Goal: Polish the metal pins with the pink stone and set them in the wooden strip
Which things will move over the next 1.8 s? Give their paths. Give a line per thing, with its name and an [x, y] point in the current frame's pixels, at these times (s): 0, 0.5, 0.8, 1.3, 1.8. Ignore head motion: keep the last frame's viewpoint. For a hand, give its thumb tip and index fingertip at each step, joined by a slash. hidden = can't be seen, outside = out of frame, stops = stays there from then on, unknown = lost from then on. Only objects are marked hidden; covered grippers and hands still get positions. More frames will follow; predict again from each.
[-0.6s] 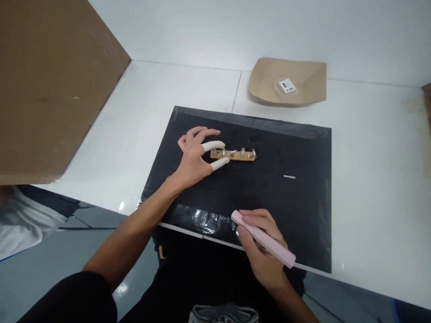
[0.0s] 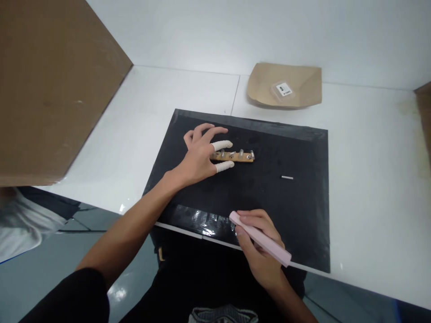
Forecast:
small metal pin: [232, 154] [232, 154] [233, 156] [204, 171] [207, 172]
left hand: [228, 162]/[230, 148] [230, 154]/[232, 159] [230, 155]/[231, 158] [201, 172]/[202, 176] [206, 177]/[203, 171]

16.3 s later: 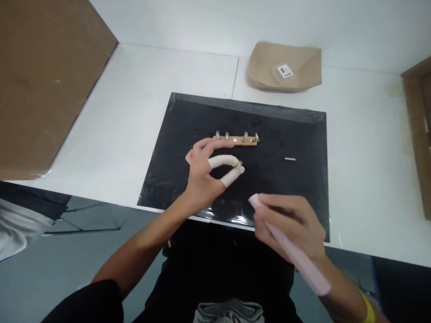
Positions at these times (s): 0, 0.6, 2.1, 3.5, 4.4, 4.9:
pink polishing stick: [290, 244] [275, 228] [271, 226] [268, 224] [262, 224] [260, 224]
small metal pin: [240, 164] [238, 138] [239, 138] [238, 138] hidden hidden
left hand: [239, 164]/[237, 166] [232, 140]/[235, 139] [235, 139]/[235, 137] [238, 149]/[240, 130] [235, 146]/[235, 139] [238, 143]/[232, 139]
right hand: [253, 209]/[252, 209] [256, 208]/[252, 205] [252, 208]/[249, 205] [251, 206]/[247, 203] [247, 208]/[243, 202] [245, 208]/[242, 203]

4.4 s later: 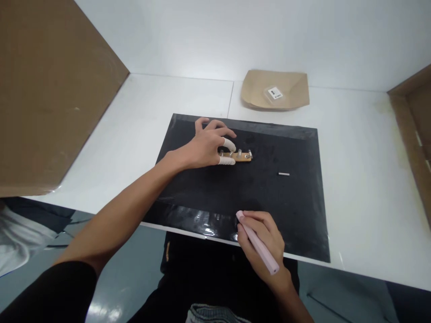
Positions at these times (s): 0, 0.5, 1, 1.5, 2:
left hand: [232, 162]/[232, 156] [235, 159]/[229, 156] [239, 170]/[238, 150] [251, 160]/[245, 156] [248, 154]/[246, 159]

